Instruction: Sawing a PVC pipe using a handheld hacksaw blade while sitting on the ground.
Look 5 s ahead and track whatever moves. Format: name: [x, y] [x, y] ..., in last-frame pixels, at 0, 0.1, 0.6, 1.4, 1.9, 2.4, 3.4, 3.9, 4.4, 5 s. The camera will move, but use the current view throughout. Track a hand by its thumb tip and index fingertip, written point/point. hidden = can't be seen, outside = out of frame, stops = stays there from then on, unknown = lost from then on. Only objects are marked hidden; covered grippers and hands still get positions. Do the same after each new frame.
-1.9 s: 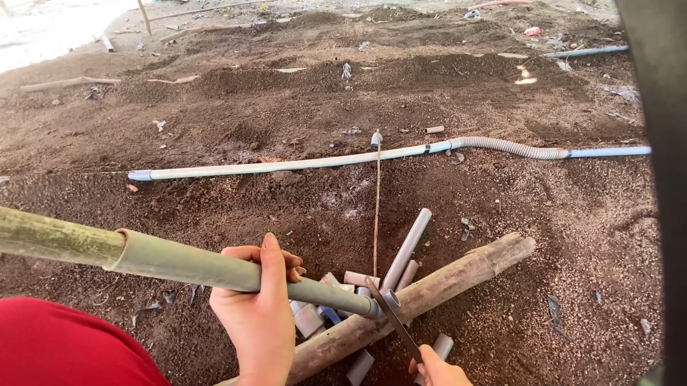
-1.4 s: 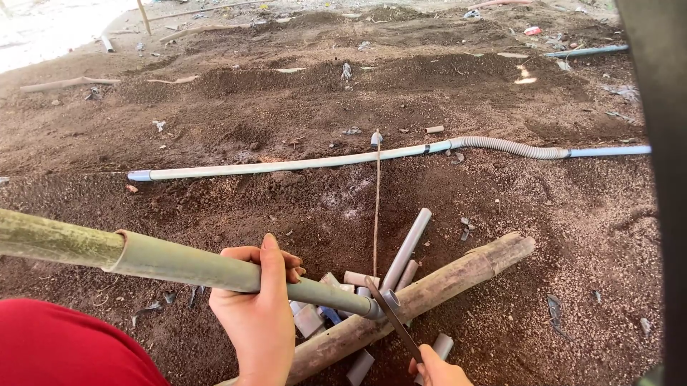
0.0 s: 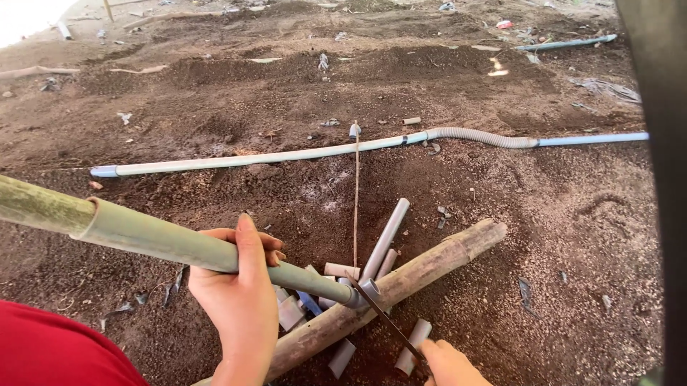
long gray PVC pipe with elbow on a bamboo pole: [177, 243] [175, 242] [164, 240] [169, 244] [176, 260] [187, 256] [218, 212] [217, 228] [217, 224] [229, 226]
dark hacksaw blade: [388, 320] [390, 323] [387, 320] [383, 312] [385, 315] [383, 303] [381, 300] [379, 298] [378, 298] [385, 303]
left hand: [248, 224]/[249, 239] [246, 222]/[244, 237] [232, 219]/[236, 237] [243, 222]/[240, 240] [252, 237]/[247, 253] [262, 233]/[257, 248] [274, 200]/[293, 235] [279, 216]/[293, 237] [277, 213]/[293, 239] [289, 214]/[299, 235]
right hand: [427, 372]/[416, 363] [429, 377]/[422, 372] outside/[412, 343] [438, 374]/[412, 335] [439, 374]/[410, 336] [436, 373]/[408, 324] [425, 368]/[403, 316] [434, 373]/[404, 315] [432, 375]/[403, 315] [436, 383]/[413, 326]

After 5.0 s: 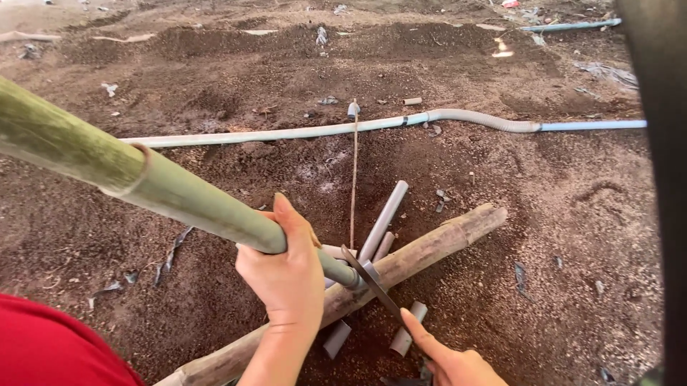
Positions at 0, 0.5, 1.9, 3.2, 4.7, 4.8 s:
long gray PVC pipe with elbow on a bamboo pole: [222, 214] [218, 216] [235, 208] [222, 215] [241, 210] [232, 208]
dark hacksaw blade: [379, 292] [378, 293] [354, 260] [375, 292] [364, 271] [375, 288]
left hand: [285, 202]/[295, 224] [282, 204]/[292, 226] [295, 200]/[302, 221] [283, 205]/[295, 227] [298, 205]/[314, 228] [289, 202]/[305, 227]
right hand: [429, 369]/[406, 314] [430, 374]/[405, 317] [406, 327]/[375, 274] [436, 365]/[406, 311] [409, 332]/[383, 290] [428, 355]/[402, 303]

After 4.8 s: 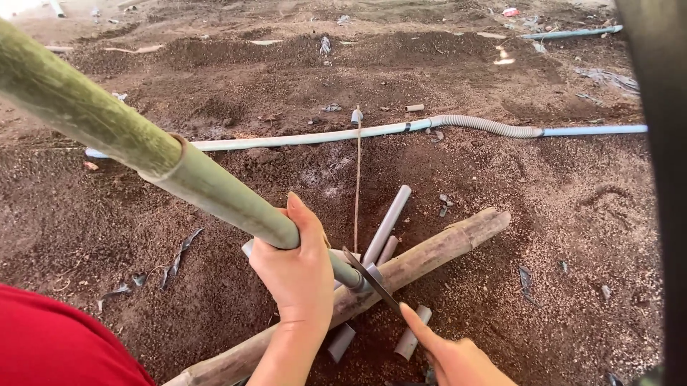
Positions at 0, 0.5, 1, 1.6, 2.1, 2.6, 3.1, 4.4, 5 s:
long gray PVC pipe with elbow on a bamboo pole: [243, 207] [274, 227] [200, 214] [184, 218] [187, 208] [160, 251] [141, 315] [157, 319] [159, 321]
dark hacksaw blade: [380, 289] [363, 287] [384, 288] [376, 289] [375, 285] [376, 295] [369, 304] [367, 296] [374, 295]
left hand: [297, 202]/[312, 226] [318, 220]/[331, 242] [265, 202]/[279, 223] [252, 211]/[266, 233] [258, 209]/[265, 226] [236, 241]/[241, 245] [179, 271]/[206, 275] [344, 318]/[319, 314] [344, 309]/[329, 313]
right hand: [433, 357]/[407, 304] [415, 345]/[384, 303] [433, 352]/[408, 305] [424, 357]/[398, 310] [422, 355]/[396, 304] [431, 367]/[401, 314] [433, 372]/[396, 317] [427, 368]/[394, 315] [433, 364]/[396, 311]

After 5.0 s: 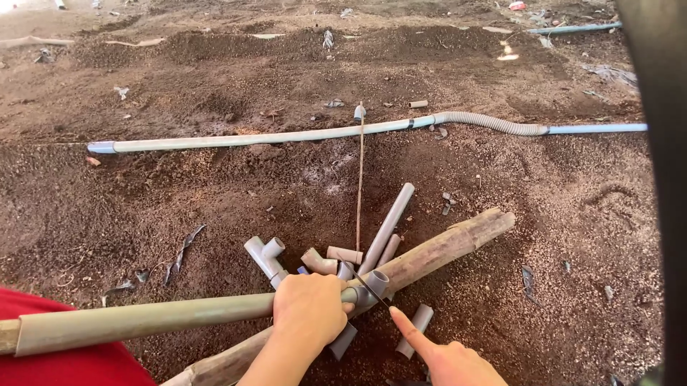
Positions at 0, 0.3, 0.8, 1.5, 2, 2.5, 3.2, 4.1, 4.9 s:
dark hacksaw blade: [374, 293] [382, 299] [377, 291] [393, 306] [391, 301] [390, 300] [389, 296] [388, 294] [384, 300]
left hand: [344, 307]/[328, 311] [341, 300]/[327, 308] [352, 300]/[335, 310] [350, 302]/[334, 308] [345, 293]/[328, 298] [347, 291]/[331, 297] [349, 299]/[335, 303] stops
right hand: [432, 362]/[396, 309] [430, 378]/[408, 317] [437, 371]/[401, 309] [455, 376]/[425, 330] [450, 370]/[424, 320] [449, 369]/[422, 320] [442, 371]/[415, 315] [451, 371]/[413, 313] [446, 373]/[405, 318]

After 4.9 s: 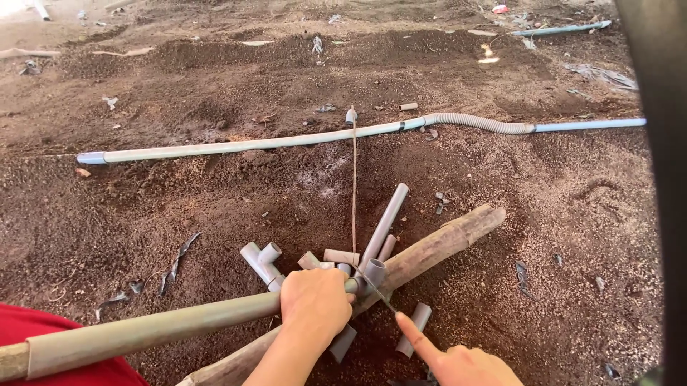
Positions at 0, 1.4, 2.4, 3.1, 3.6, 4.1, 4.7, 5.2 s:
long gray PVC pipe with elbow on a bamboo pole: [165, 324] [154, 321] [157, 320] [157, 325] [154, 326] [152, 325] stops
dark hacksaw blade: [381, 297] [381, 293] [367, 282] [384, 297] [380, 296] [382, 298] [378, 292] [385, 296]
left hand: [344, 296]/[334, 306] [339, 290]/[322, 292] [345, 296]/[324, 301] [348, 296]/[330, 304] [344, 297]/[324, 304] [343, 295]/[324, 305] [343, 299]/[321, 307] [340, 294]/[320, 293]
right hand: [444, 366]/[402, 314] [459, 370]/[406, 311] [449, 350]/[386, 294] [452, 361]/[405, 313] [448, 357]/[403, 310] [456, 358]/[405, 313] [460, 358]/[402, 307] [461, 365]/[412, 314]

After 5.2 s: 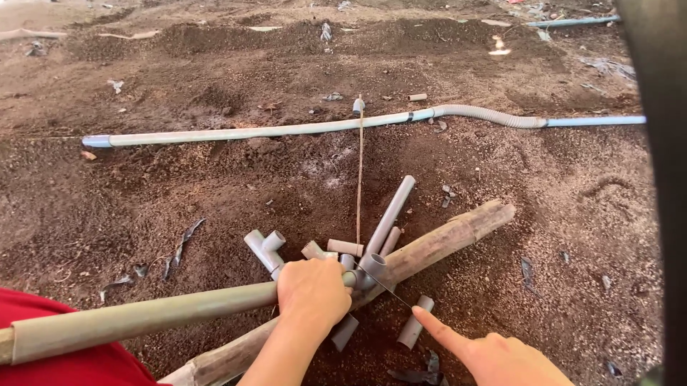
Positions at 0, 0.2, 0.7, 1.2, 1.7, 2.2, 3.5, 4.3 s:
long gray PVC pipe with elbow on a bamboo pole: [156, 312] [160, 314] [164, 319] [159, 315] [161, 309] [160, 313] [166, 312] [180, 313]
dark hacksaw blade: [391, 292] [380, 283] [383, 290] [382, 282] [401, 253] [399, 298] [388, 295] [395, 306]
left hand: [345, 288]/[325, 287] [349, 289]/[325, 289] [353, 299]/[333, 305] [352, 286]/[324, 298] [353, 283]/[327, 291] [347, 287]/[322, 282] [346, 292]/[325, 286] [349, 308]/[336, 305]
right hand: [466, 363]/[417, 311] [464, 357]/[401, 297] [452, 358]/[405, 304] [450, 357]/[407, 300] [462, 334]/[437, 278] [461, 372]/[460, 354] [438, 348]/[434, 332] [442, 366]/[440, 357]

